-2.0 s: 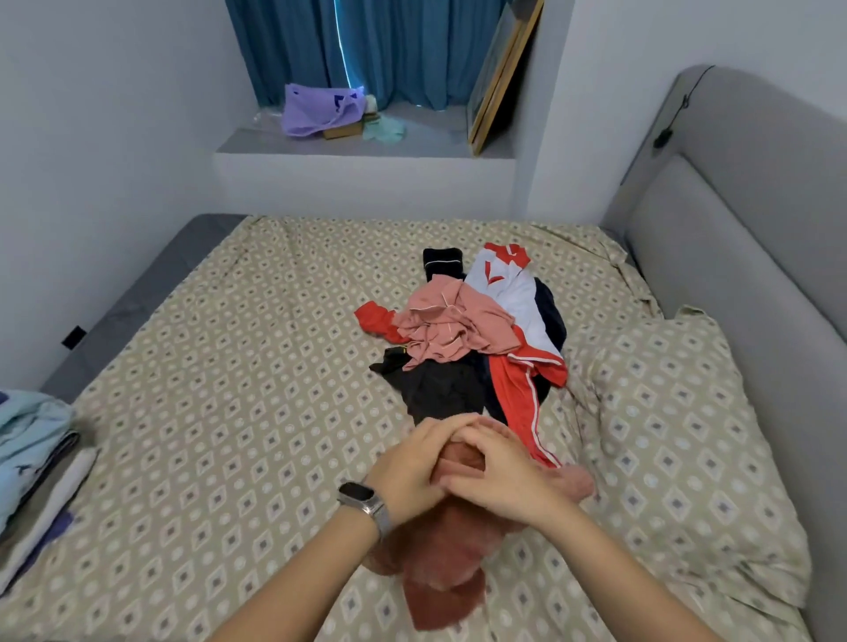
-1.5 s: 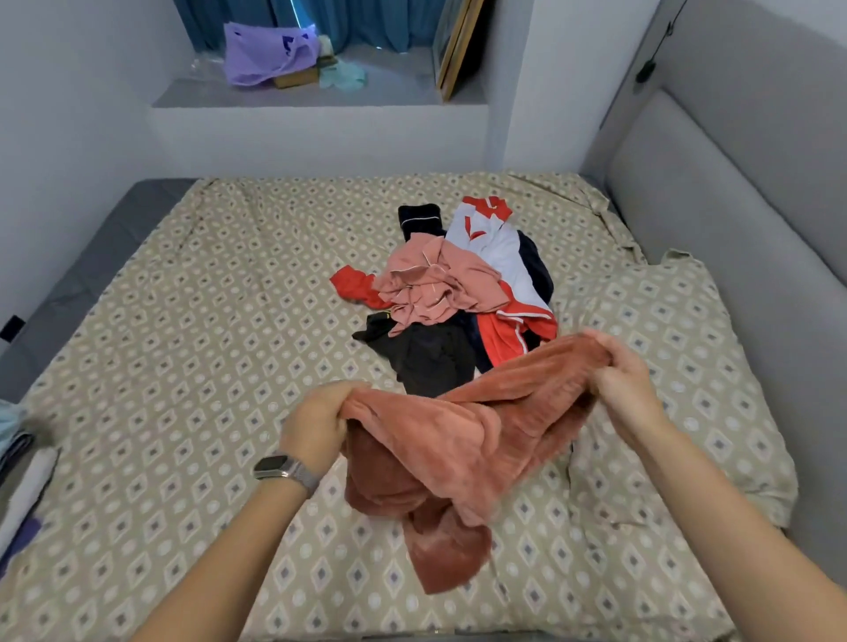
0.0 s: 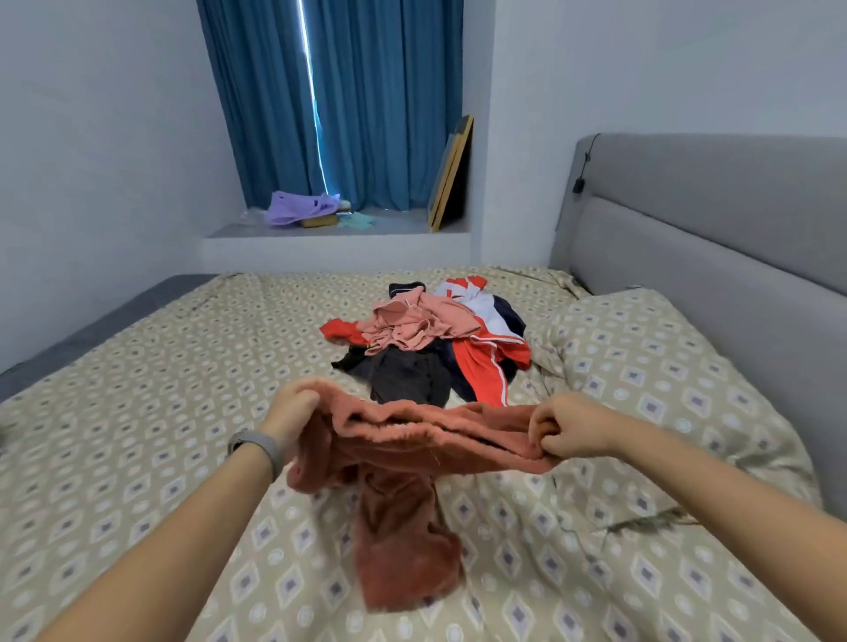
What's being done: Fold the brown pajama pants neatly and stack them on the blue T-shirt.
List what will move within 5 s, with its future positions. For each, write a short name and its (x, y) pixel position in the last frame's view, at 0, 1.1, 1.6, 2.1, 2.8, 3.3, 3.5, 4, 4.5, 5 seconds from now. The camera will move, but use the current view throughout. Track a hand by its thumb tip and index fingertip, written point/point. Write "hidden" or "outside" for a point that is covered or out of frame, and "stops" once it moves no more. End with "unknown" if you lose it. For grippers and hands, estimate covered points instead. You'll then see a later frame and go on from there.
brown fleece pajama pants: (404, 463) (390, 488) (414, 489) (408, 489) (381, 498) (417, 516) (360, 479) (371, 408) (371, 424) (402, 435)
left hand: (312, 411)/(342, 399) (344, 383)/(363, 371) (382, 416)/(399, 410) (325, 443)/(335, 422) (391, 392)/(389, 391) (421, 453)/(412, 419) (454, 479)/(402, 419) (425, 420)/(366, 415) (310, 423)/(313, 403) (391, 496)/(360, 473)
right hand: (549, 444)/(539, 453) (445, 383)/(455, 390) (450, 398)/(440, 396) (474, 388)/(479, 393) (411, 395)/(408, 400) (409, 416)/(408, 413) (425, 391)/(429, 392) (362, 330)/(362, 321) (453, 335)/(444, 330) (478, 331)/(466, 327)

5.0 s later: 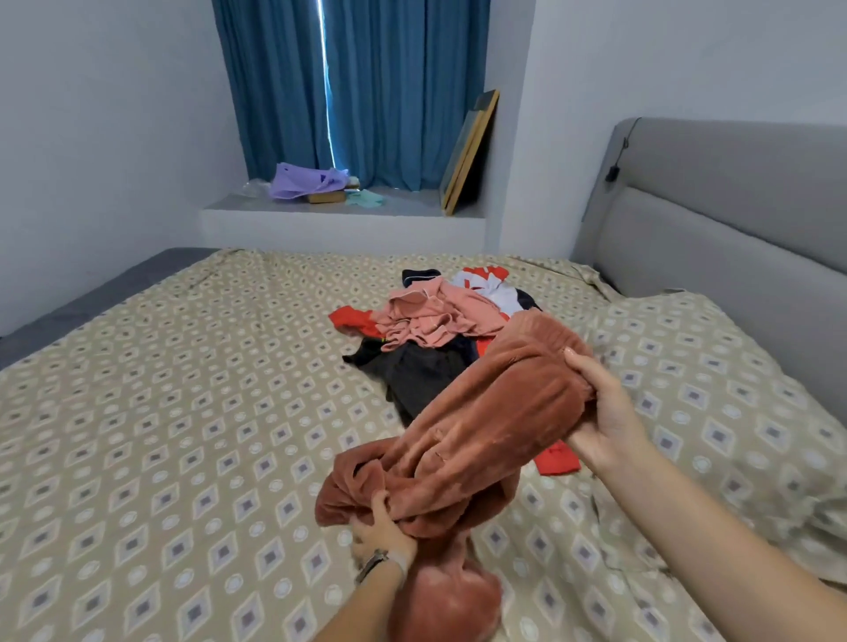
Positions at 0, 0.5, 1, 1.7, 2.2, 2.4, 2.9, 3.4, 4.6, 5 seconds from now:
brown fleece pajama pants: (443, 463) (417, 418) (445, 493) (454, 495) (474, 518) (473, 520) (439, 522) (430, 525) (360, 564) (372, 564)
left hand: (419, 523)/(382, 494) (326, 391)/(337, 380) (372, 568)/(375, 545) (394, 498)/(388, 501) (345, 485)/(347, 490) (315, 482)/(297, 481) (307, 491)/(275, 504) (272, 500)/(271, 502) (202, 496)/(188, 493) (225, 524)/(223, 524)
right hand: (556, 353)/(542, 347) (579, 480)/(572, 473) (624, 550)/(659, 558) (562, 584)/(504, 532) (609, 622)/(568, 559) (537, 609)/(558, 562) (524, 602)/(559, 555) (473, 520)/(486, 524) (353, 524)/(305, 506) (314, 521)/(323, 512)

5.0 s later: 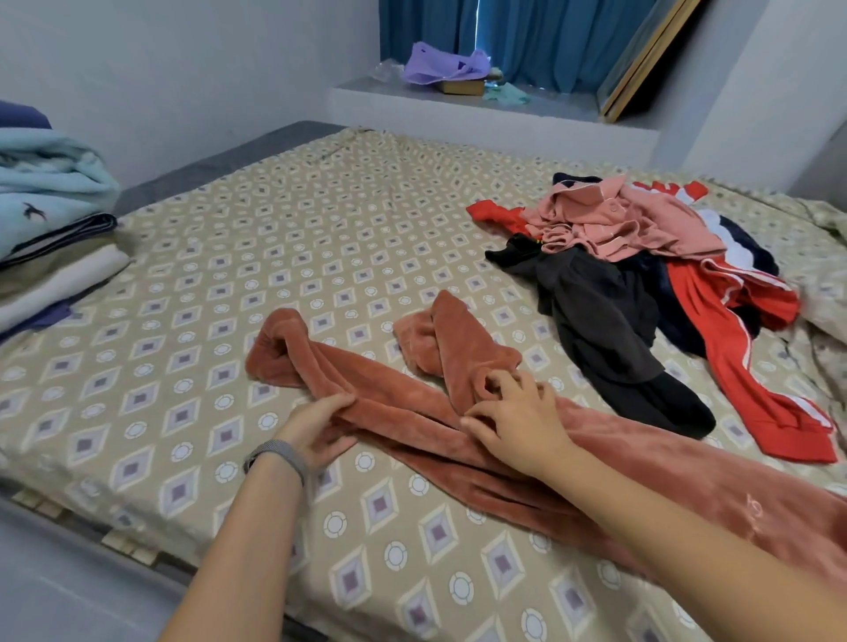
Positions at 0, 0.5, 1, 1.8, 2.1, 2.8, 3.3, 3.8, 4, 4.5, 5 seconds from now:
brown fleece pajama pants: (529, 492) (493, 407) (448, 433) (463, 454) (440, 442) (477, 410) (546, 450) (554, 467) (566, 473) (562, 476) (584, 495)
left hand: (359, 395)/(354, 394) (321, 374)/(332, 381) (297, 356)/(309, 368) (270, 360)/(240, 370) (257, 344)/(256, 367) (314, 374)/(313, 365) (409, 448)/(410, 423) (429, 451)/(442, 411) (478, 465)/(464, 443) (527, 565)/(544, 506) (517, 547)/(538, 543)
right hand: (462, 420)/(469, 413) (353, 378)/(374, 384) (365, 341)/(386, 352) (306, 383)/(303, 375) (284, 371)/(301, 370) (367, 407)/(371, 396) (499, 523)/(500, 492) (592, 601)/(576, 537) (658, 623)/(646, 595) outside/(684, 612) outside/(752, 634)

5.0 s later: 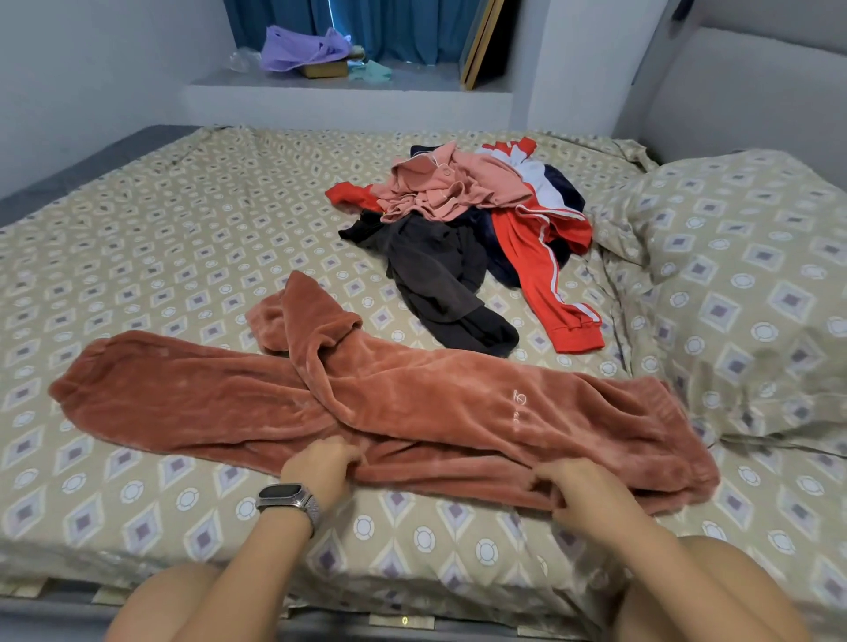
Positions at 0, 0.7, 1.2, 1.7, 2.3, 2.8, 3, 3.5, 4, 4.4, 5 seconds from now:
brown fleece pajama pants: (397, 417) (415, 416) (393, 424) (390, 423) (390, 423) (380, 425) (378, 425) (359, 427) (342, 415) stops
left hand: (348, 471)/(368, 465) (367, 387)/(386, 372) (316, 445)/(334, 396) (310, 407)/(245, 375) (238, 399)/(226, 402) (225, 400)/(216, 398) unknown
right hand: (558, 501)/(520, 482) (602, 422)/(592, 424) (564, 533)/(528, 456) (475, 466)/(493, 398) (464, 461)/(488, 397) (462, 463)/(486, 401) (461, 463)/(485, 401) (379, 410)/(416, 360) (334, 435)/(360, 378) (333, 434)/(356, 378) (333, 436)/(359, 390)

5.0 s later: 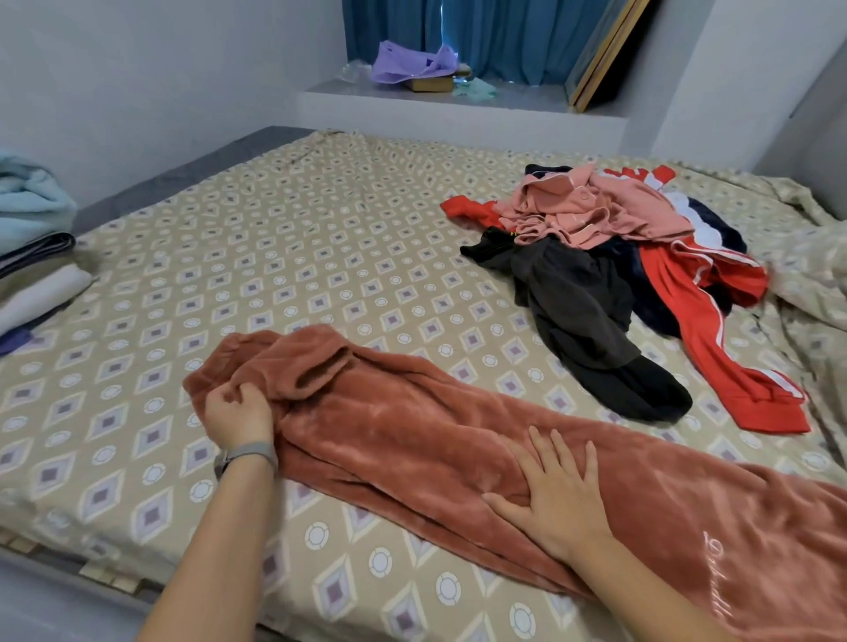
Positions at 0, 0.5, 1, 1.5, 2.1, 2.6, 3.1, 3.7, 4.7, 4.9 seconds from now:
brown fleece pajama pants: (483, 463) (473, 458) (470, 453) (517, 483) (679, 530) (677, 523) (699, 536) (660, 541) (638, 519) (646, 522)
left hand: (244, 385)/(245, 383) (239, 378)/(221, 397) (253, 401)/(219, 394) (306, 381)/(291, 382) (546, 522)/(603, 495) (526, 485)/(626, 466) (591, 462)/(581, 426) (594, 510)/(581, 473) (605, 550)/(620, 506) (613, 496)/(637, 471)
right hand: (486, 493)/(500, 436) (482, 486)/(503, 455) (483, 486)/(505, 454) (560, 457)/(556, 428) (747, 502)/(678, 520) (631, 491)/(658, 466) (595, 484)/(629, 414) (637, 502)/(629, 438) outside outside

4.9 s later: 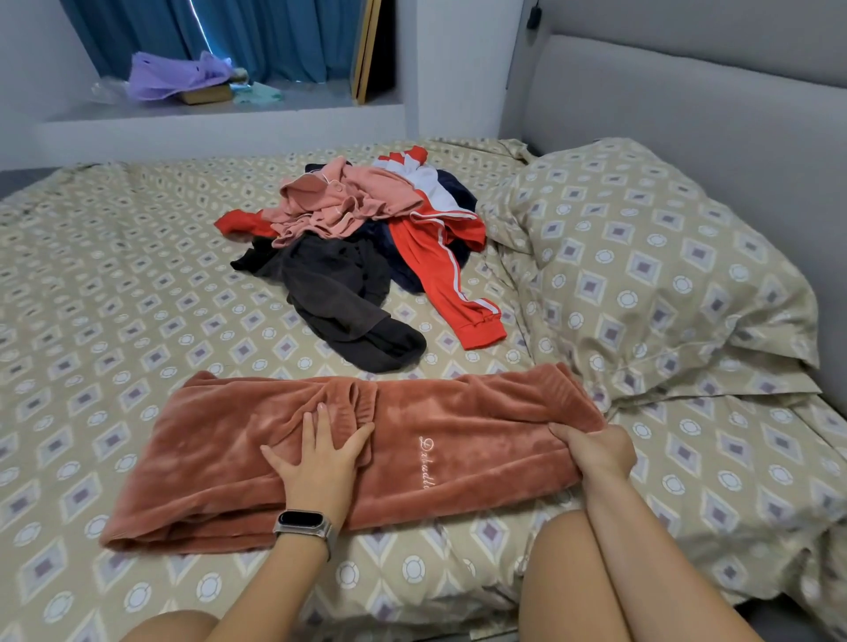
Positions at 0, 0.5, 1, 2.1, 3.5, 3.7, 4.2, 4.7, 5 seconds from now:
brown fleece pajama pants: (384, 453) (376, 452) (324, 451) (233, 461) (264, 448) stops
left hand: (352, 443)/(372, 416) (363, 466)/(344, 412) (314, 437)/(323, 410) (189, 432)/(164, 458) (176, 414)/(139, 420) (138, 412)/(136, 442) (141, 434)/(112, 433) (201, 375)/(203, 400) (169, 375)/(183, 388)
right hand: (547, 424)/(584, 436) (554, 407)/(600, 399) (410, 330)/(452, 300) (270, 402)/(277, 393) (345, 356)/(336, 345) (348, 375)/(347, 374) (327, 350)/(333, 335) (339, 464)/(346, 441) (356, 479)/(363, 481)

